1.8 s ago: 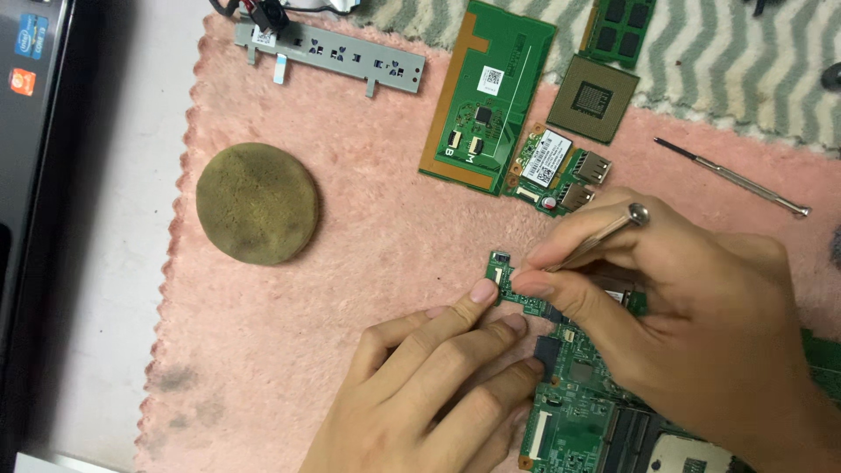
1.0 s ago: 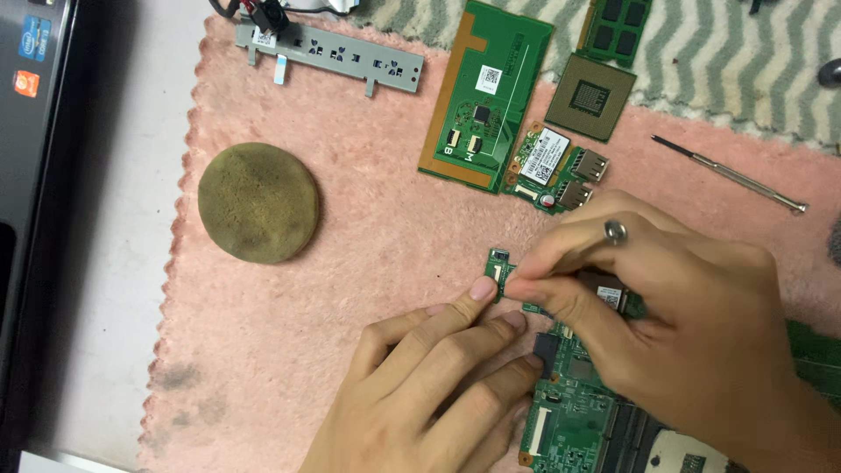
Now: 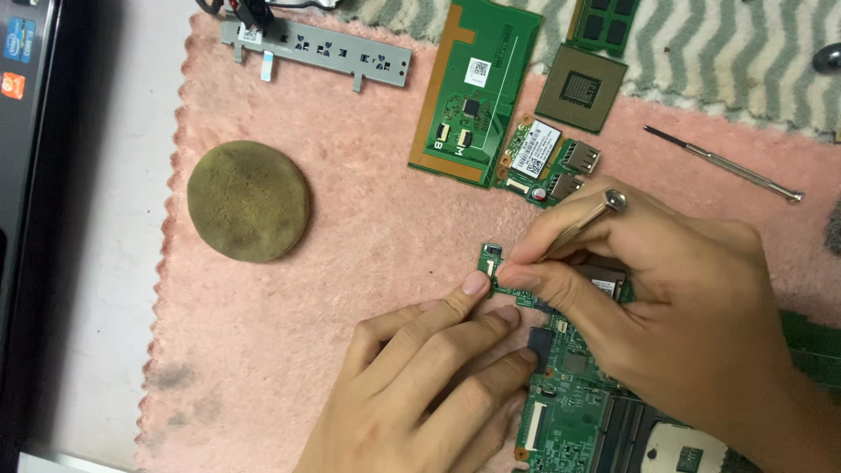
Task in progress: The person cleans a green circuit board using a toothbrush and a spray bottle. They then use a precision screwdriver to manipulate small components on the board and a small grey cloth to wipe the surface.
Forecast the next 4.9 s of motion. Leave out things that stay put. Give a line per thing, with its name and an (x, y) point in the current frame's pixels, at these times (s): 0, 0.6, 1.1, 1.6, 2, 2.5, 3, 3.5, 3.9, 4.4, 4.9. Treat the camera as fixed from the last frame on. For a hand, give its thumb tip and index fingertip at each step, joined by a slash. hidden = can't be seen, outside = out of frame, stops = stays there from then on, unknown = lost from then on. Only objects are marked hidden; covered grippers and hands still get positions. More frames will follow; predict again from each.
silver precision screwdriver: (572, 231) (585, 229) (616, 209) (604, 224) (589, 238) (583, 247) (597, 220) (593, 227) (596, 226) (588, 229) (578, 233)
left hand: (523, 384)/(531, 357) (523, 384)/(531, 357) (525, 385)/(532, 361) (525, 385)/(531, 359) (525, 387)/(531, 359) (530, 404)/(531, 360) stops
right hand: (505, 260)/(520, 262) (512, 254)/(520, 265) (545, 240)/(555, 230) (534, 258)/(541, 239) (530, 255)/(526, 252) (527, 257)/(524, 260) (525, 249)/(538, 238) (533, 251)/(530, 252) (542, 246)/(534, 250) (534, 255)/(534, 250) (523, 255)/(528, 254)

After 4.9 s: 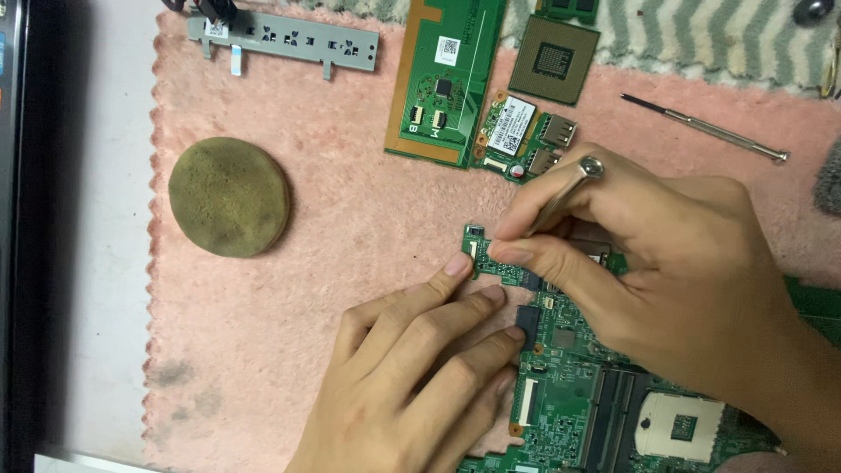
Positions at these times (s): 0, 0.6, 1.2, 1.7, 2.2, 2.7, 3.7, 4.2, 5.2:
silver precision screwdriver: (553, 208) (551, 215) (589, 180) (580, 182) (680, 121) (747, 147) (621, 202) (604, 237) (601, 219)
left hand: (516, 375)/(516, 337) (516, 375)/(517, 335) (515, 372)/(518, 334) (519, 378)/(515, 333) (518, 369)/(515, 335) (534, 413)/(520, 329) (511, 366)/(517, 327) (514, 382)/(515, 335) (515, 383)/(509, 340)
right hand: (500, 233)/(505, 232) (503, 237)/(503, 244) (527, 217)/(525, 205) (521, 223)/(530, 211) (583, 163)/(607, 136) (645, 186)/(651, 177) (567, 219)/(563, 186) (548, 242)/(547, 226) (545, 225)/(542, 217)

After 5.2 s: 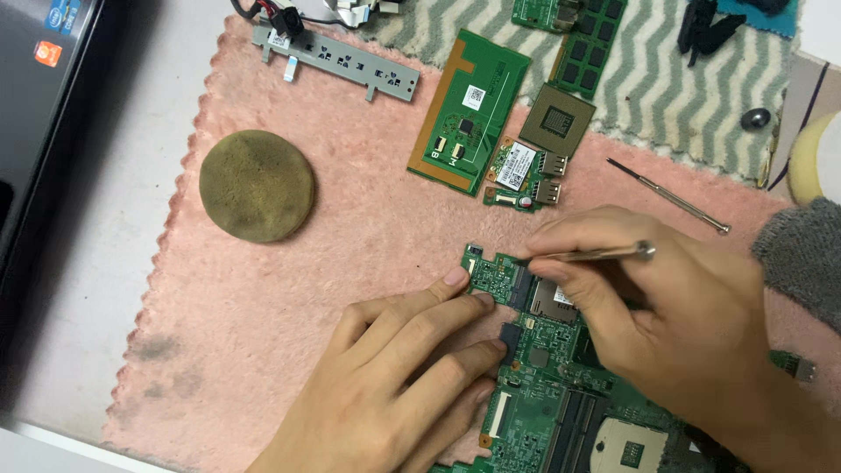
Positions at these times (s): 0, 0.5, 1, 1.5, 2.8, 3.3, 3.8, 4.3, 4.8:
silver precision screwdriver: (586, 255) (578, 264) (577, 266) (582, 275) (595, 309) (593, 310) (593, 314) (591, 317) (620, 248)
right hand: (539, 254)/(537, 246) (526, 266)/(521, 257) (531, 265)/(522, 262) (529, 276)/(519, 274) (545, 297)/(529, 308) (548, 294)/(530, 308) (541, 289)/(519, 307) (544, 294)/(521, 311) (555, 263)/(559, 252)

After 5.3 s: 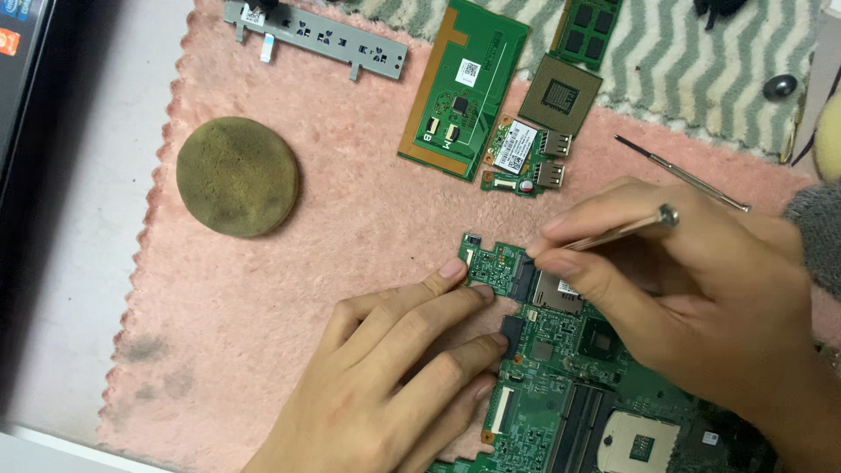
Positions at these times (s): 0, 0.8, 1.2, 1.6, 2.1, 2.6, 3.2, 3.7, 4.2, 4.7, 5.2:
silver precision screwdriver: (602, 239) (564, 260) (602, 255) (561, 275) (604, 265) (593, 289) (601, 287) (570, 269) (569, 304) (547, 307) (578, 269)
right hand: (539, 252)/(554, 227) (516, 252)/(523, 261) (542, 249)/(542, 259) (523, 267)/(513, 270) (542, 259)/(533, 270) (534, 272)/(524, 284) (538, 279)/(526, 284) (526, 273)/(519, 278) (533, 290)/(513, 296) (539, 283)/(506, 298) (522, 282)/(525, 275)

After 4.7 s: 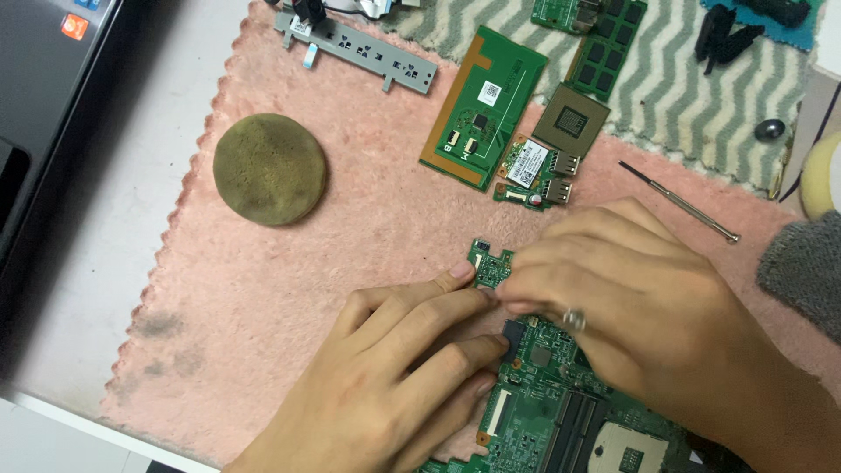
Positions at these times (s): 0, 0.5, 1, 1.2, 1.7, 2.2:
silver precision screwdriver: (549, 309) (580, 276) (573, 331) (597, 309) (543, 312) (593, 296)
right hand: (543, 285)/(511, 299) (527, 286)/(530, 279) (546, 311)/(516, 318) (530, 302)/(528, 307) (525, 300)/(483, 296) (529, 301)/(510, 300)

